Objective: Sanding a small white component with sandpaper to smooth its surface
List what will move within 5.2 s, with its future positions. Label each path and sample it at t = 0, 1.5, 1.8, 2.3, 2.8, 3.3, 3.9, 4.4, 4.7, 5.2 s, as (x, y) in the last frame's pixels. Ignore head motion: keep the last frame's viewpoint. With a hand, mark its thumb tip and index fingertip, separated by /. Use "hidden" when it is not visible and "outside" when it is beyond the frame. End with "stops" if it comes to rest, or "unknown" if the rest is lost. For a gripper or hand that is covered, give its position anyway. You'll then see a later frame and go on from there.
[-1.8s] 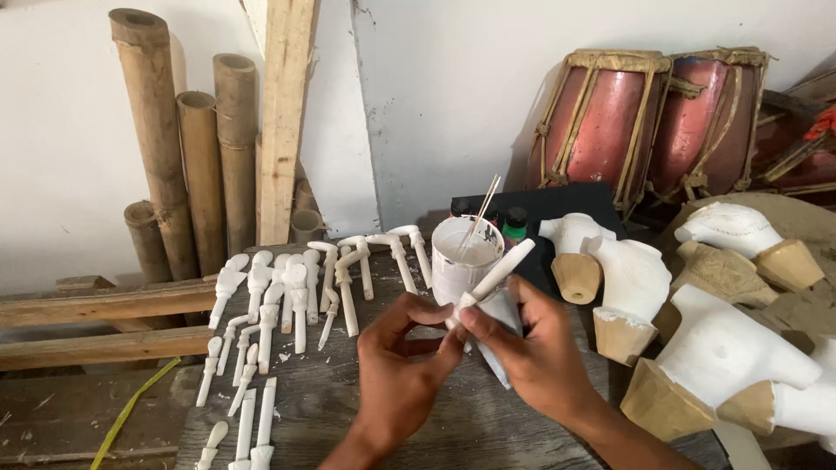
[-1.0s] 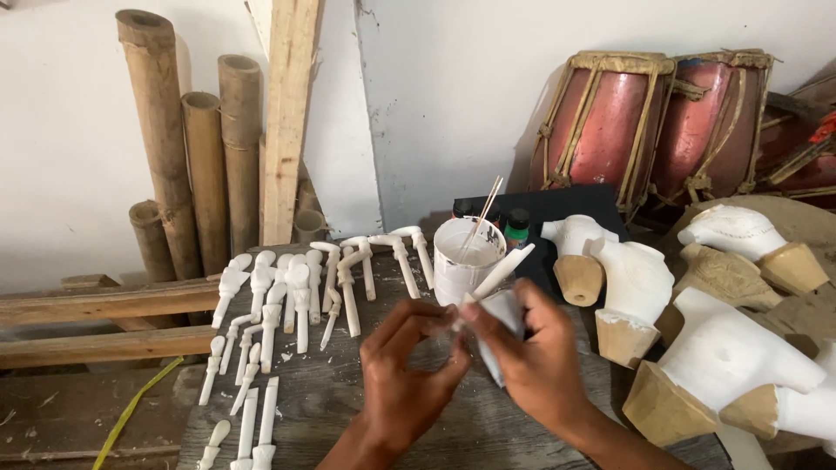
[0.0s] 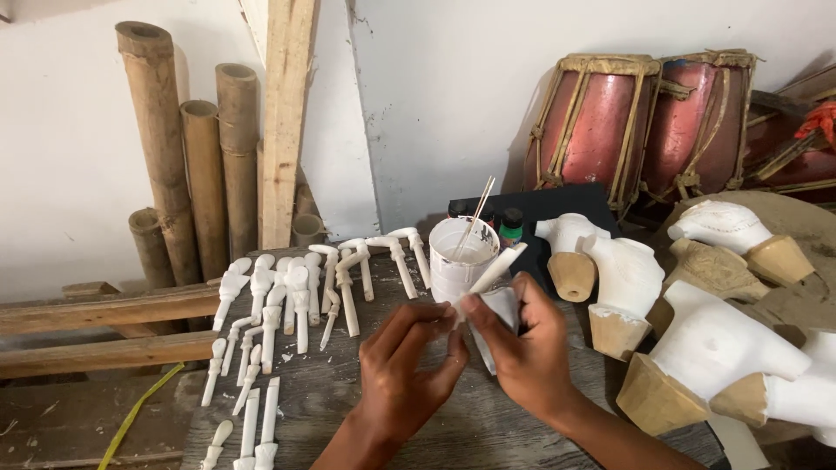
white carved puppet arm: (482, 286) (443, 260) (451, 270) (444, 264) (427, 252) (430, 253) (430, 254) (424, 253) (437, 255) (443, 256)
gray sandpaper piece: (496, 316) (481, 300) (486, 303) (479, 302) (485, 304) (499, 298) (451, 288) (449, 274) (449, 279) (458, 289)
left hand: (459, 323)/(454, 324) (431, 297)/(424, 271) (443, 309)/(433, 280) (436, 307)/(426, 270) (417, 294)/(420, 265) (418, 293)/(421, 265) (418, 297)/(418, 265) (408, 297)/(413, 265) (420, 299)/(419, 265) (428, 303)/(424, 270)
right hand: (471, 304)/(500, 324) (455, 302)/(471, 282) (452, 301)/(465, 282) (447, 307)/(463, 282) (471, 289)/(477, 271) (497, 296)/(511, 246) (463, 310)/(471, 313) (438, 322)/(429, 295) (444, 300)/(463, 284) (444, 314)/(457, 272)

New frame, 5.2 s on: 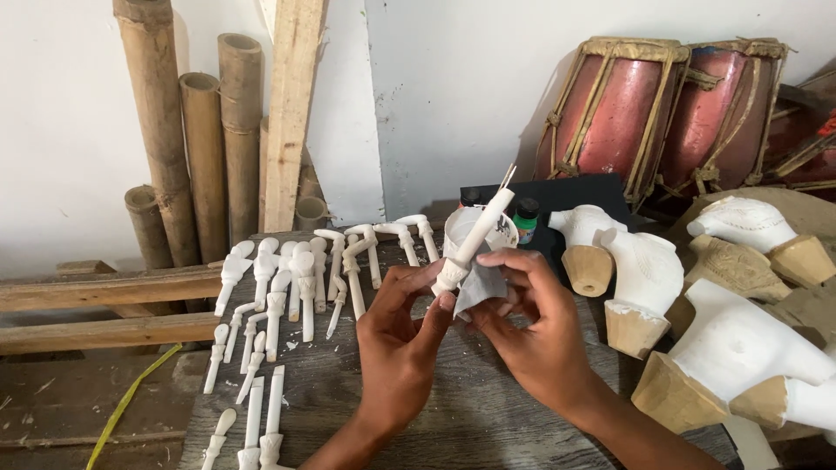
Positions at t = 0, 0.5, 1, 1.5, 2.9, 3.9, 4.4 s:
white carved puppet arm: (468, 249) (437, 240) (484, 256) (472, 257) (489, 265) (486, 267) (478, 263)
gray sandpaper piece: (481, 285) (481, 267) (495, 284) (500, 291) stops
left hand: (450, 299)/(447, 263) (431, 287)/(425, 257) (465, 312)/(458, 272) (474, 316)/(457, 288) (480, 318)/(473, 302) (484, 323)/(460, 316) (475, 317)/(460, 306)
right hand: (465, 311)/(481, 267) (493, 304)/(521, 318) (477, 300)/(490, 278) (474, 300)/(491, 286) (480, 291)/(499, 292) (481, 303)/(514, 311) (475, 301)/(502, 298)

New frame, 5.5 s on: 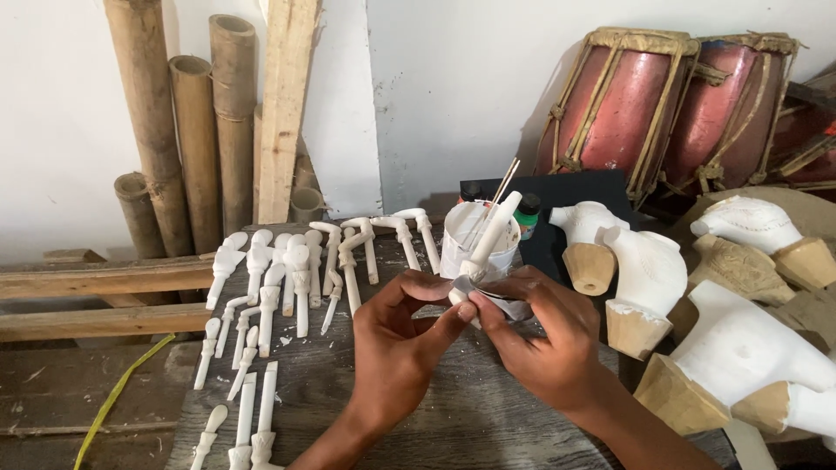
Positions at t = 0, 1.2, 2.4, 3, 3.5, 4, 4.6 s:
white carved puppet arm: (478, 257) (485, 257) (489, 260) (495, 265) (484, 268) (497, 275) (500, 277)
gray sandpaper piece: (503, 302) (513, 291) (508, 302) (511, 310) (507, 316) (510, 316) (514, 319)
left hand: (468, 308)/(450, 299) (471, 309)/(466, 309) (449, 293)/(452, 268) (463, 305)/(463, 289) (447, 296)/(452, 282) (468, 311)/(467, 294) (466, 313)/(467, 298)
right hand: (478, 295)/(492, 290) (491, 287)/(496, 276) (475, 296)/(490, 296) (479, 300)/(501, 300) (476, 306)/(497, 304) (477, 305)/(501, 301) (478, 308)/(508, 312)

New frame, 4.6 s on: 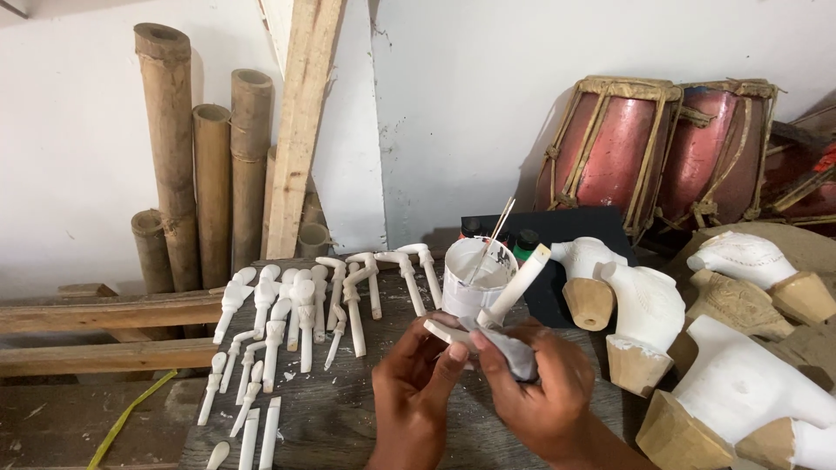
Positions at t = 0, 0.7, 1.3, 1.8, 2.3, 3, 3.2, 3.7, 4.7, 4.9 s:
white carved puppet arm: (495, 311) (473, 303) (485, 298) (485, 300) (486, 299) (489, 299) (487, 297) (513, 291) (526, 295) (526, 290)
gray sandpaper piece: (509, 351) (501, 338) (502, 332) (504, 333) (490, 328) (490, 333) (497, 329) (500, 320) (510, 321) (510, 320)
left hand: (463, 345)/(464, 331) (439, 328)/(447, 314) (447, 331)/(452, 316) (453, 334)/(458, 320) (450, 327)/(457, 313) (455, 334)/(458, 318) (451, 339)/(454, 316) (463, 348)/(467, 322) (454, 362)/(490, 339) (473, 387)/(496, 351)
right hand: (475, 341)/(504, 344) (474, 346)/(490, 346) (473, 333)/(495, 334) (474, 340)/(487, 339) (469, 341)/(478, 333) (463, 339)/(488, 342) (469, 335)/(489, 336) (471, 327)/(490, 334) (482, 324)/(502, 332) (482, 326)/(514, 349)

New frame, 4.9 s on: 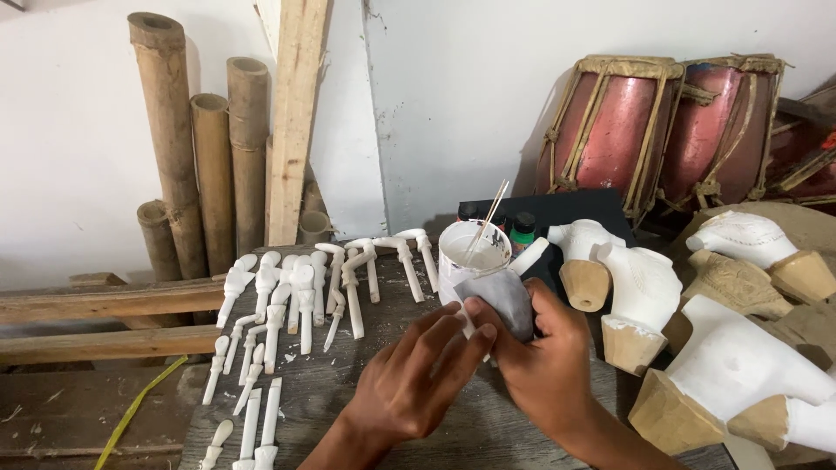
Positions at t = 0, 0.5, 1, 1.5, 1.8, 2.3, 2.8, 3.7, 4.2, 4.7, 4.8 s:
white carved puppet arm: (515, 269) (519, 281) (499, 282) (486, 281) (507, 274) (447, 268) (473, 291) (487, 301) (486, 309) (492, 302) (498, 302)
gray sandpaper piece: (500, 299) (504, 308) (497, 315) (497, 310) (498, 308) (487, 311) (508, 308) (530, 316) (524, 323) (528, 316) (543, 315)
left hand: (462, 363)/(484, 329) (445, 341)/(478, 325) (457, 315)/(455, 294) (442, 341)/(465, 318) (450, 331)/(462, 312) (415, 298)/(418, 272) (437, 315)/(435, 300) (411, 300)/(476, 312) (440, 316)/(477, 320) (454, 325)/(461, 309) (471, 342)/(480, 318)
right hand: (472, 306)/(504, 328) (470, 314)/(492, 320) (462, 317)/(511, 338) (470, 310)/(508, 335) (476, 311)/(512, 338) (462, 311)/(502, 328) (481, 305)/(477, 278) (503, 310)/(521, 317) (502, 320)/(518, 325) (500, 312)/(513, 315) (510, 309)/(520, 311)

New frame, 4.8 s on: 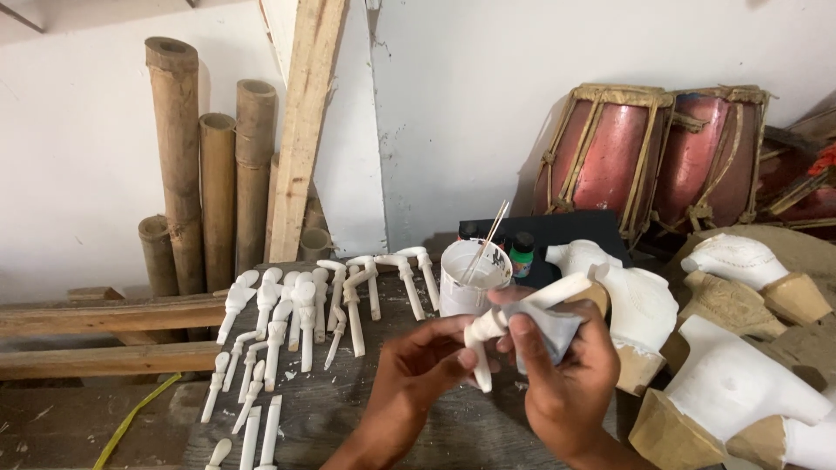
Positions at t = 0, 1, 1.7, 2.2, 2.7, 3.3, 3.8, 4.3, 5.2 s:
white carved puppet arm: (504, 317) (496, 305) (500, 297) (482, 302) (489, 298) (483, 299) (486, 298) (482, 295) (478, 296)
gray sandpaper piece: (549, 330) (509, 333) (520, 322) (508, 335) (514, 328) (504, 331) (506, 329) (501, 328) (511, 319)
left hand: (478, 357)/(486, 332) (482, 362)/(472, 342) (471, 348)/(465, 325) (465, 342)/(450, 333) (471, 343)/(458, 323) (469, 342)/(456, 329) (466, 341)/(457, 327) (465, 337)/(454, 327) (458, 334)/(454, 321)
right hand: (517, 324)/(526, 326) (475, 332)/(498, 335) (493, 322)/(511, 334) (479, 337)/(501, 345) (484, 326)/(501, 329) (472, 337)/(499, 350) (479, 334)/(504, 352) (477, 328)/(504, 347) (482, 321)/(494, 323)

